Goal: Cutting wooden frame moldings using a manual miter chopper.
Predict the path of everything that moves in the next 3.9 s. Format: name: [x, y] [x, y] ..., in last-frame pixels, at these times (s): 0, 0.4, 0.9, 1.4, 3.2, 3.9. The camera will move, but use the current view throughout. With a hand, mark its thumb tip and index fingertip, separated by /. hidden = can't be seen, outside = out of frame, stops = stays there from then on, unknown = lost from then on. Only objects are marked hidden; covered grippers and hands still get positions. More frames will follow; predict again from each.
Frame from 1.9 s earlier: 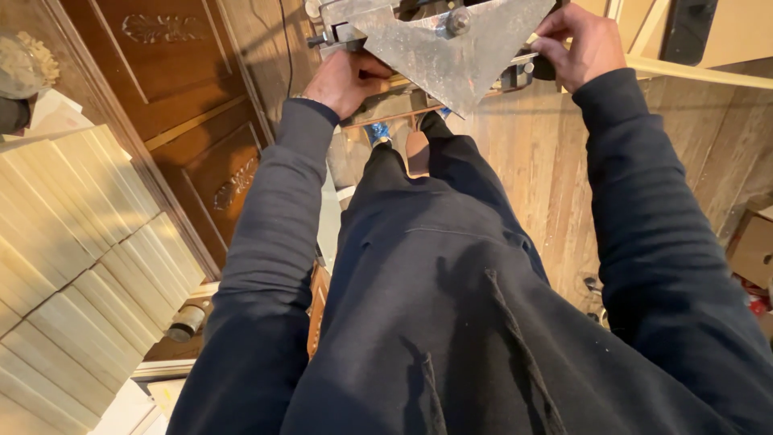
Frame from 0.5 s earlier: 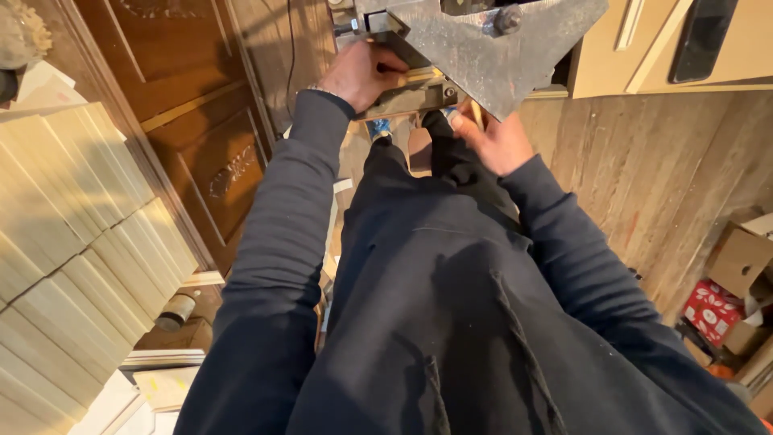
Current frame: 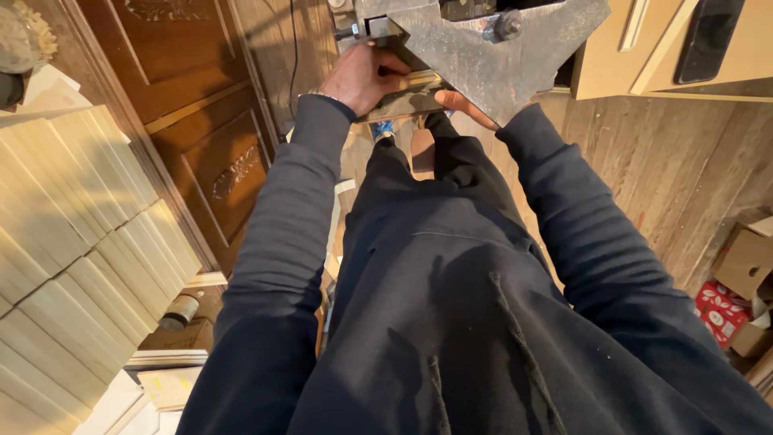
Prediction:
right hand: [439, 98]/[447, 82] [442, 96]/[448, 69] [445, 97]/[445, 73] [581, 21]/[586, 6] [614, 65]/[604, 72] [578, 123]/[572, 128]

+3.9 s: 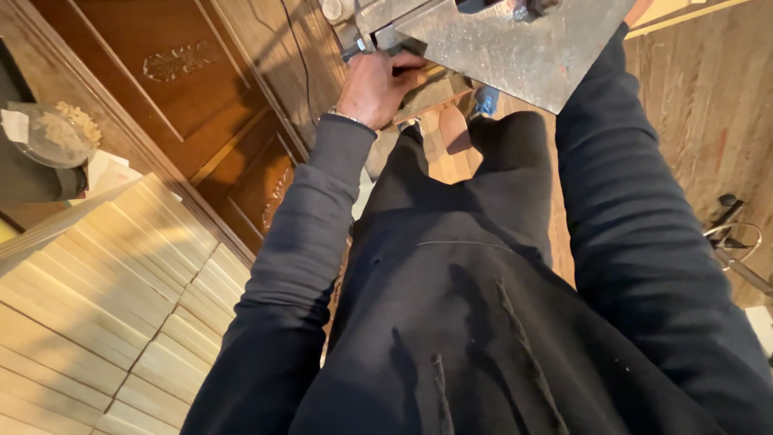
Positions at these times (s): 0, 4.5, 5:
short wooden molding strips held together: [432, 71] [433, 56] [431, 64]
left hand: [420, 76]/[416, 65] [416, 64]/[413, 49] [418, 68]/[415, 53]
right hand: [636, 52]/[628, 60] outside unknown

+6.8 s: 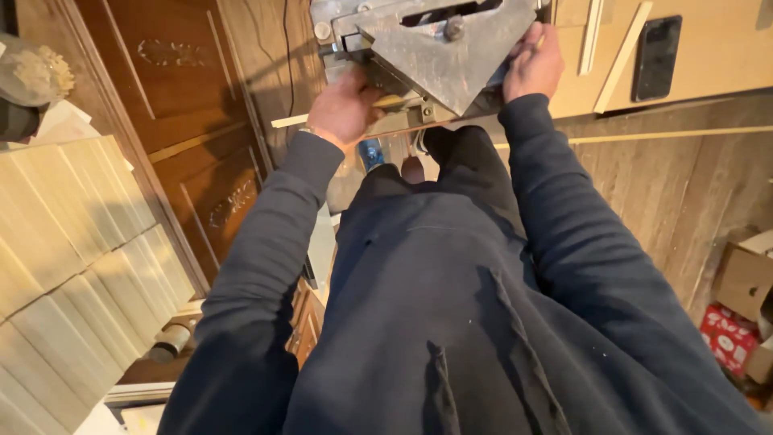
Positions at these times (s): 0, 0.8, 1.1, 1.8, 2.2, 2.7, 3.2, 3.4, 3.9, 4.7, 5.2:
short wooden molding strips held together: [362, 106] [339, 212] [332, 218] [357, 228] [455, 174] [568, 96] [536, 72] [522, 79] [504, 84] [508, 82] [503, 74]
small wooden offcut: hidden [393, 174] [375, 181] [418, 200] [534, 162] [677, 89] [597, 83] [585, 86] [583, 87] [575, 83] [569, 71]
left hand: [379, 116]/[379, 94] [357, 188]/[371, 172] [354, 193]/[369, 171] [378, 221]/[376, 213] [422, 201]/[417, 190] [435, 166]/[429, 160] [543, 111]/[535, 81] [527, 98]/[526, 66] [496, 96]/[497, 85] [508, 91]/[506, 84] [548, 87]/[536, 65]
right hand: [534, 31]/[529, 38] [372, 166]/[365, 159] [355, 176]/[355, 169] [398, 191]/[400, 185] [513, 154]/[506, 151] [637, 80]/[635, 76] [586, 74]/[578, 60] [586, 80]/[566, 61] [570, 77]/[561, 63] [558, 76]/[548, 65] [554, 71]/[545, 62]

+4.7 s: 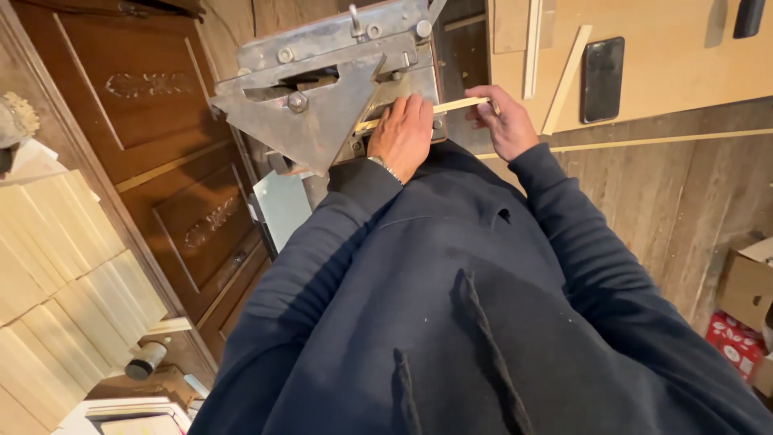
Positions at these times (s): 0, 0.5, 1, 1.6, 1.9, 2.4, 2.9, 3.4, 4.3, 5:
small wooden offcut: [496, 110] [491, 98] [504, 107] [510, 108] [511, 105] [502, 105] [529, 116] [528, 104] [519, 102] [516, 101]
left hand: [426, 121]/[424, 113] [458, 119]/[445, 97] [451, 93]/[449, 90] [423, 103]/[432, 96] [420, 105]/[421, 105] [427, 113]/[423, 112] [420, 115]/[425, 108] [417, 121]/[424, 109] [416, 116]/[428, 106] [424, 116]/[422, 113]
right hand: [480, 103]/[470, 93] [477, 97]/[467, 89] [489, 105]/[480, 95] [494, 104]/[484, 92] [495, 100]/[484, 90] [487, 104]/[478, 93] [514, 101]/[504, 90] [509, 100]/[505, 87] [497, 97]/[491, 85] [523, 85]/[509, 95]

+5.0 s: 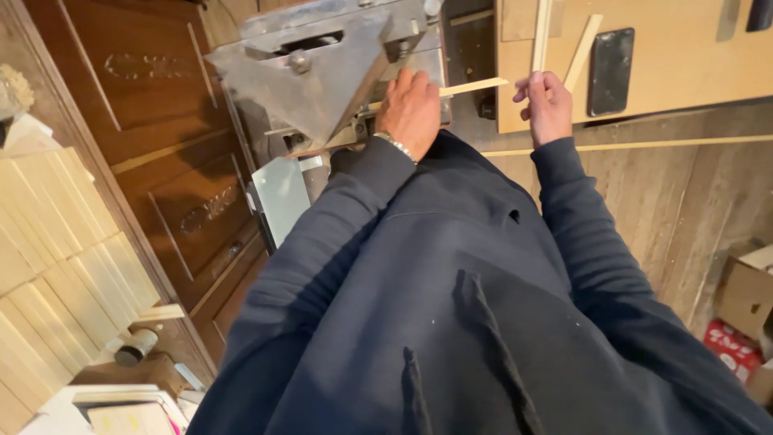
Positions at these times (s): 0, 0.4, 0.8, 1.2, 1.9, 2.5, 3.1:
left hand: [433, 100]/[431, 96] [440, 97]/[439, 93] [441, 91]/[437, 90] [432, 103]/[427, 96] [444, 111]/[439, 114] [435, 111]/[433, 110] [429, 118]/[425, 118]
right hand: [534, 72]/[520, 83] [497, 78]/[493, 76] stops

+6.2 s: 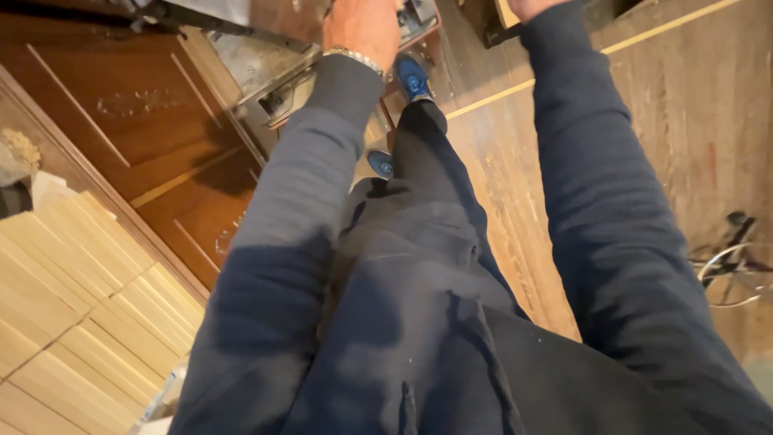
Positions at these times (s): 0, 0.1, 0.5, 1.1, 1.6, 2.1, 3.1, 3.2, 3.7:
short wooden molding strips held together: hidden outside outside [417, 12] outside outside [425, 8] stops
left hand: [389, 0]/[385, 3] [393, 14]/[386, 18] [397, 18]/[386, 30] [417, 51]/[410, 38] [416, 26]/[417, 32] [423, 29]/[424, 32] [413, 35]/[411, 32] stops

